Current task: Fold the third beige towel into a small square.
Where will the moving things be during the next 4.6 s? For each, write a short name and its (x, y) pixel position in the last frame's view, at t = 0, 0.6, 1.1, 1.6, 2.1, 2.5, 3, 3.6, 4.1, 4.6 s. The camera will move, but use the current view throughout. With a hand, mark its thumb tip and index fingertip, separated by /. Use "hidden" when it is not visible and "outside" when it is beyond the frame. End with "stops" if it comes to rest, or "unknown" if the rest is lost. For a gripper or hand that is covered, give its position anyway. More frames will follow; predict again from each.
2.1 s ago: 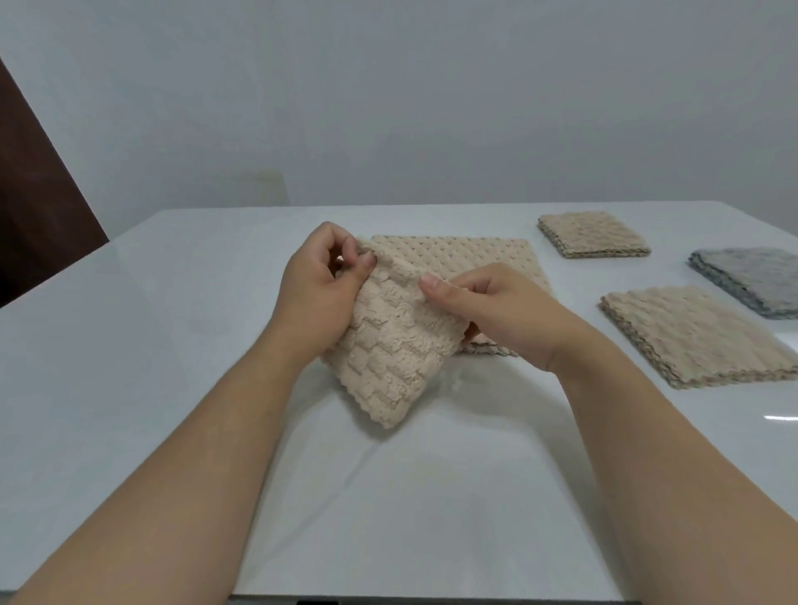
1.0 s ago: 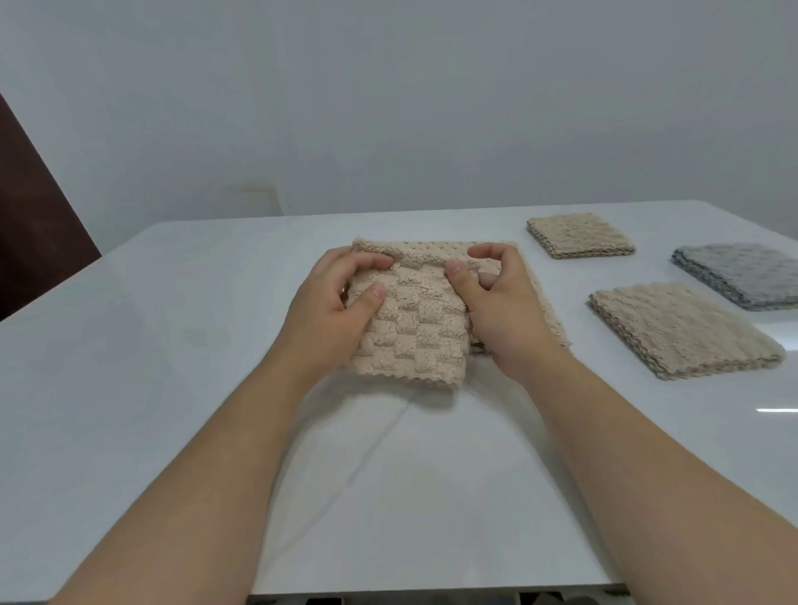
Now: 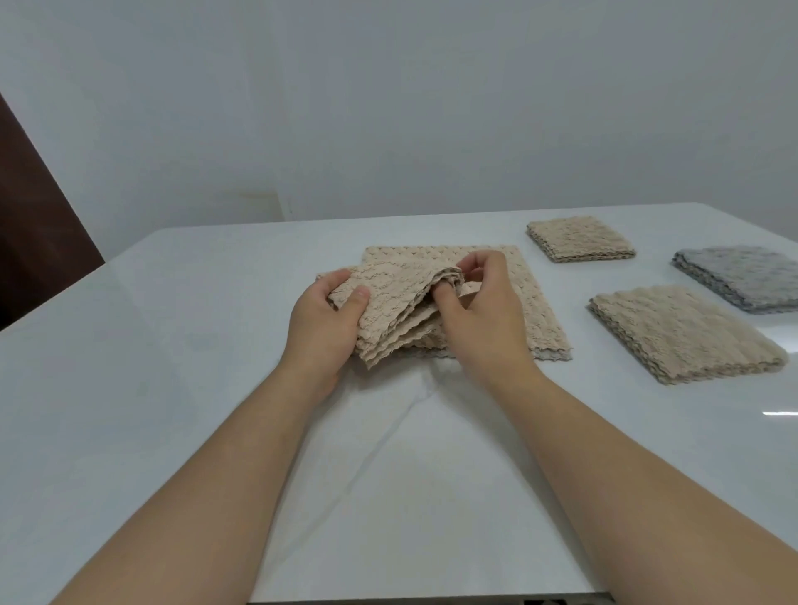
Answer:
beige textured towel: (399, 303) (394, 307) (394, 303) (391, 301) (389, 297) (396, 302) (393, 305) (381, 307) stops
left hand: (367, 284)/(353, 271) (378, 292)/(366, 286) (372, 288)/(357, 281) (365, 285)/(349, 282) (373, 288)/(348, 279) (377, 292)/(358, 283) (374, 297)/(348, 285) (366, 303)/(339, 280) stops
right hand: (445, 281)/(458, 265) (440, 292)/(425, 288) (450, 299)/(429, 301) (443, 301)/(419, 295) (424, 288)/(422, 282) (449, 306)/(424, 302) (449, 306)/(424, 308) (430, 323)/(429, 323) (426, 324)/(437, 333) (418, 308)/(423, 316)

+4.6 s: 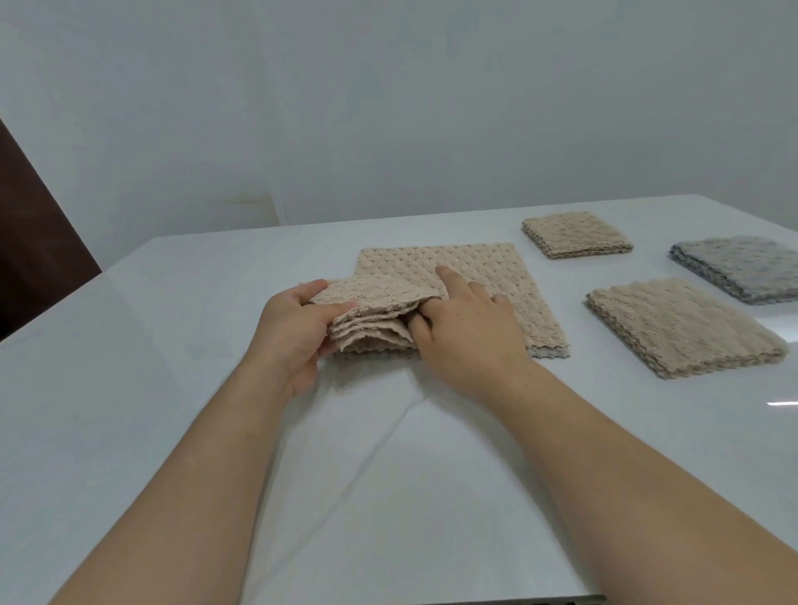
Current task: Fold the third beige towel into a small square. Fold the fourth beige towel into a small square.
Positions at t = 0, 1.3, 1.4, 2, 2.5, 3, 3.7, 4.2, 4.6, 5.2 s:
beige textured towel: (375, 308) (349, 304) (342, 299) (388, 305) (394, 326) (305, 254) (266, 259) (273, 262) (275, 256) (275, 256)
left hand: (358, 304)/(332, 282) (315, 301)/(311, 269) (316, 298)/(307, 260) (361, 314)/(358, 250) (370, 338)/(369, 279) (279, 275)/(295, 232) (242, 257)/(262, 239) (265, 255)/(267, 240) (262, 245)/(249, 223) (376, 305)/(381, 292)
right hand: (412, 309)/(418, 317) (383, 355)/(373, 328) (393, 324)/(379, 315) (435, 276)/(424, 283) (444, 292)/(430, 261) (357, 247)/(351, 225) (297, 255)/(302, 256) (285, 251)/(299, 243) (295, 243)/(305, 237) (511, 281)/(502, 292)

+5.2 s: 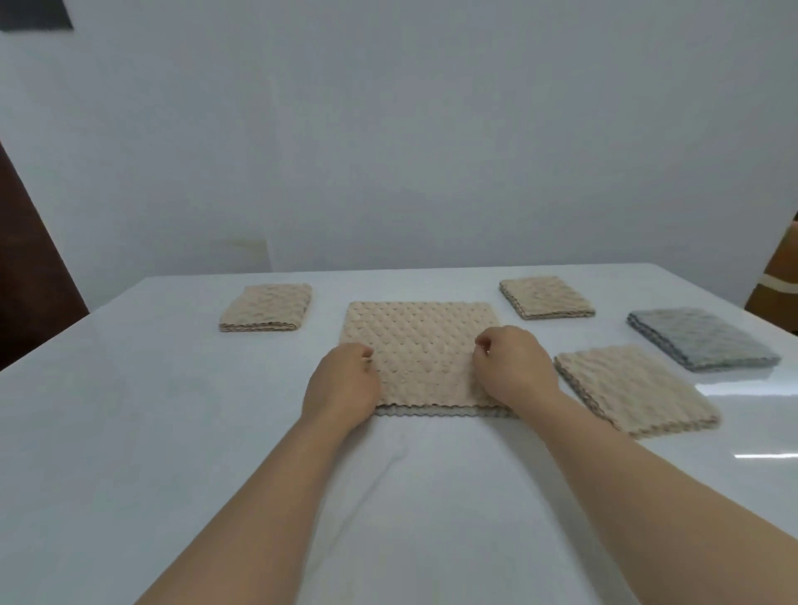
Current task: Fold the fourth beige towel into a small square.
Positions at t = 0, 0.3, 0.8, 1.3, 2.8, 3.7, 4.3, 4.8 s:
beige textured towel: (426, 352) (425, 355) (425, 356) (426, 355) (418, 375) (413, 385) (414, 381) (413, 377)
left hand: (363, 361)/(369, 347) (350, 354)/(366, 340) (353, 375)/(388, 340) (356, 346)/(362, 338) (335, 338)/(327, 358) (337, 365)/(331, 344) (346, 358)/(348, 342) (342, 333)/(336, 331)
right hand: (486, 343)/(479, 352) (508, 342)/(511, 365) (494, 325)/(495, 330) (511, 335)/(484, 321) (496, 316)/(509, 347) (489, 358)/(490, 331) (489, 348)/(482, 333) (494, 336)/(490, 326)

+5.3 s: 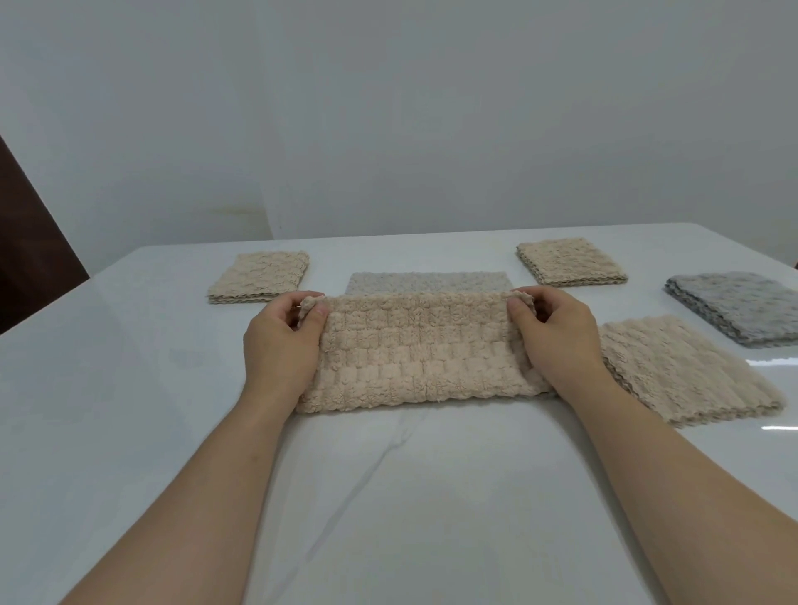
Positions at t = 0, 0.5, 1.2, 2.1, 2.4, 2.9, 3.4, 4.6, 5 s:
beige textured towel: (419, 351) (421, 353) (438, 399) (436, 488) (437, 502) (431, 467) (432, 464) (499, 489) (543, 510)
left hand: (322, 302)/(323, 295) (323, 313)/(322, 307) (252, 361)/(251, 340) (281, 558)/(294, 526) (289, 567)/(301, 530) (427, 455)/(419, 402) (360, 450)/(334, 396) outside/(477, 428) outside/(511, 439)
right hand: (512, 297)/(511, 299) (512, 304)/(506, 295) (610, 341)/(607, 327) (595, 542)/(582, 522) (602, 547)/(590, 548) (443, 459)/(436, 406) (516, 440)/(529, 394) (557, 390)/(614, 443) (564, 401)/(626, 435)

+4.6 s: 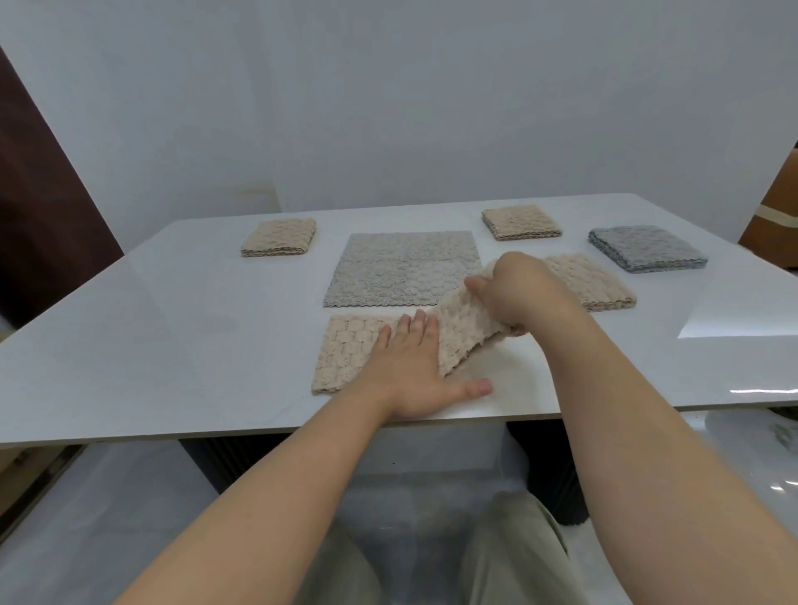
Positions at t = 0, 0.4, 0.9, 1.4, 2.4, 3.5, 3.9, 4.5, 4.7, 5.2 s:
beige textured towel: (439, 334) (461, 339) (385, 338) (390, 337) (390, 355) (385, 272) (370, 269) (380, 279) (377, 282) (374, 288)
left hand: (488, 381)/(431, 312) (496, 408)/(451, 316) (393, 266)/(384, 304) (355, 323)/(349, 324) (358, 306)/(345, 334) (362, 232)/(365, 224) (358, 225)/(350, 200) (372, 233)/(347, 237) (372, 242)/(355, 246) (357, 247)/(344, 244)
right hand: (472, 276)/(498, 299) (470, 276)/(501, 290) (393, 343)/(392, 286) (369, 386)/(357, 369) (413, 301)/(421, 294) (397, 246)/(409, 235) (385, 251)/(398, 255) (394, 230)/(405, 248) (394, 230)/(402, 252) (393, 235)/(408, 263)

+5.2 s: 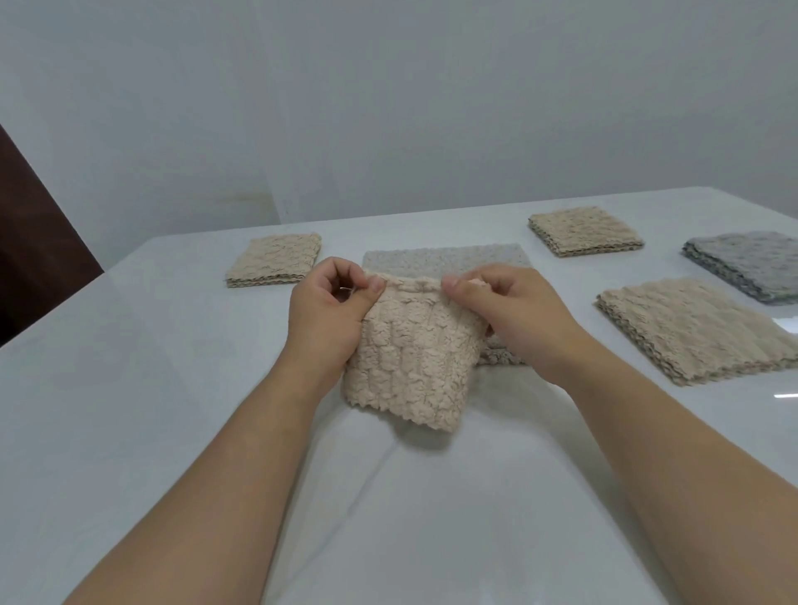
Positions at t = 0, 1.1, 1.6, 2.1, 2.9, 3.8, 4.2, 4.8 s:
beige textured towel: (413, 351) (441, 326) (403, 305) (413, 307) (422, 299) (426, 296) (428, 297) (426, 304)
left hand: (382, 286)/(365, 285) (413, 294)/(414, 260) (359, 298)/(354, 283) (387, 290)/(363, 273) (395, 311)/(362, 274) (399, 296)/(367, 252) (400, 309)/(370, 262) (385, 313)/(377, 247)
right hand: (444, 276)/(460, 310) (478, 261)/(496, 257) (436, 301)/(456, 262) (458, 302)/(469, 260) (487, 301)/(474, 280) (470, 309)/(477, 268) (488, 304)/(476, 271) (478, 273)/(463, 288)

